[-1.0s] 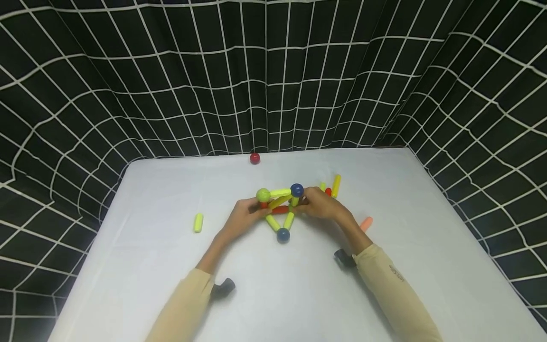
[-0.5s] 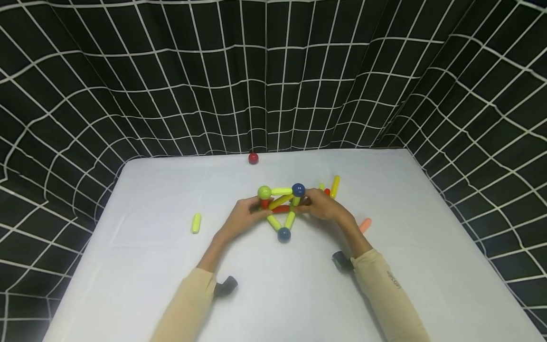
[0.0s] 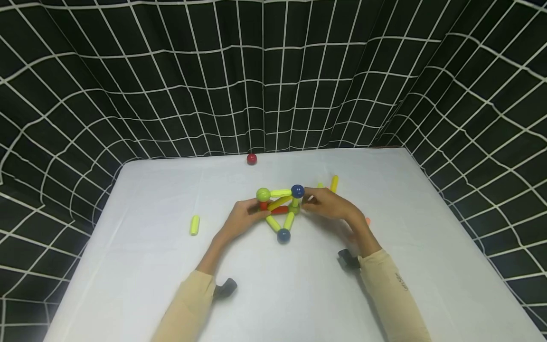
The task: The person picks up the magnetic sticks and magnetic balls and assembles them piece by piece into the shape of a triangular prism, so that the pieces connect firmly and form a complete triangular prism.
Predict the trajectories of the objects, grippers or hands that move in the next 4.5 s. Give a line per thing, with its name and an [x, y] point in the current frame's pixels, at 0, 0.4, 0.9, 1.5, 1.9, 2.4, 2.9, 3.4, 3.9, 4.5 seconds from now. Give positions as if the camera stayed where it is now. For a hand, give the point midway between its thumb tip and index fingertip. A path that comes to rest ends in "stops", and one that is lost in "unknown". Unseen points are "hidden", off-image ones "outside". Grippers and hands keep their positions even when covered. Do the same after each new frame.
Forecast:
short red magnetic stick: [325, 194] [325, 194] [324, 204] [311, 225] [289, 232] [289, 232] [289, 232] [284, 236] stops
red magnetic ball: [251, 159] [251, 159] [251, 159] [251, 159] [251, 159] [251, 159] [251, 159] [251, 159] [251, 159] [269, 168]
right hand: [307, 202] [330, 189] [328, 205] [315, 228] [294, 235] [292, 238] [292, 239] [298, 206] [267, 163] [274, 172]

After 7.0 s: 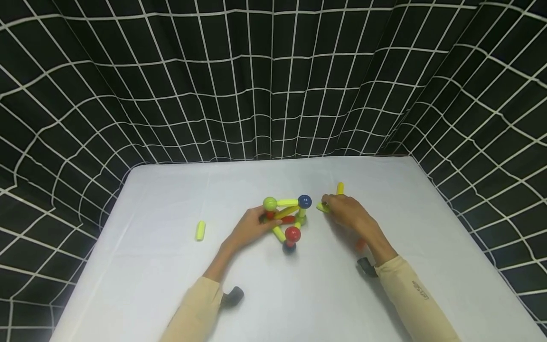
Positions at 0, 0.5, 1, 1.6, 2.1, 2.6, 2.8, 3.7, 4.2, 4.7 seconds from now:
short lime magnetic stick: [323, 208] [322, 213] [300, 220] stops
short lime magnetic stick: [200, 231] [200, 231] [200, 231] [200, 231] [200, 231] [200, 231] [200, 230] [283, 222] [288, 222] [293, 209]
left hand: [285, 218] [286, 218] [285, 219] [285, 218] [286, 218] [227, 206] [209, 224] [287, 223] [293, 225] [289, 216]
right hand: [332, 208] [327, 216] [308, 219] [309, 215] [305, 219] stops

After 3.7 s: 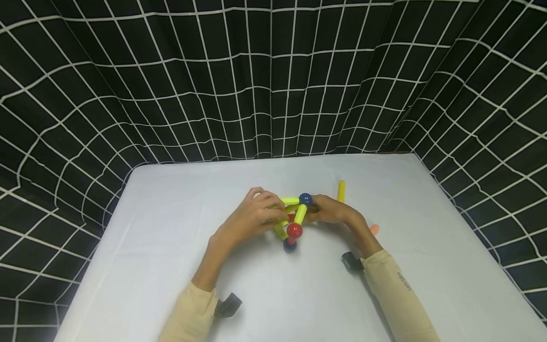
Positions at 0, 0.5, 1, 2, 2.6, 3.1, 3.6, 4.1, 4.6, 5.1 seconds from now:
magnetic stick and ball structure: [290, 218] [291, 218] [291, 220] [292, 202] [291, 201] [290, 202] [289, 199] [295, 195] [291, 198] hidden
short red magnetic stick: [291, 240] [291, 240] [291, 240] [291, 240] hidden hidden [303, 212] [278, 207] [275, 211] hidden
red magnetic ball: [295, 230] [295, 230] [295, 230] [295, 230] [295, 230] [295, 230] [305, 202] [278, 197] [274, 202] [274, 202]
short lime magnetic stick: [300, 214] [300, 214] [300, 214] [300, 214] [300, 214] [300, 214] [298, 188] [296, 195] [292, 199] [292, 199]
short lime magnetic stick: [283, 220] [286, 221] [291, 208] [291, 208] [291, 208] [291, 208] [287, 199] [285, 184] [281, 187] [281, 187]
long orange magnetic stick: [374, 230] [374, 230] [374, 230] [327, 232] [295, 220] [289, 215] [287, 209] hidden hidden hidden
left hand: [288, 222] [294, 224] [290, 215] [287, 220] [287, 220] [287, 220] [282, 208] [286, 211] [282, 213] unknown
right hand: [304, 217] [306, 216] [305, 214] [341, 241] [305, 226] [303, 217] [317, 222] [312, 235] [344, 205] unknown

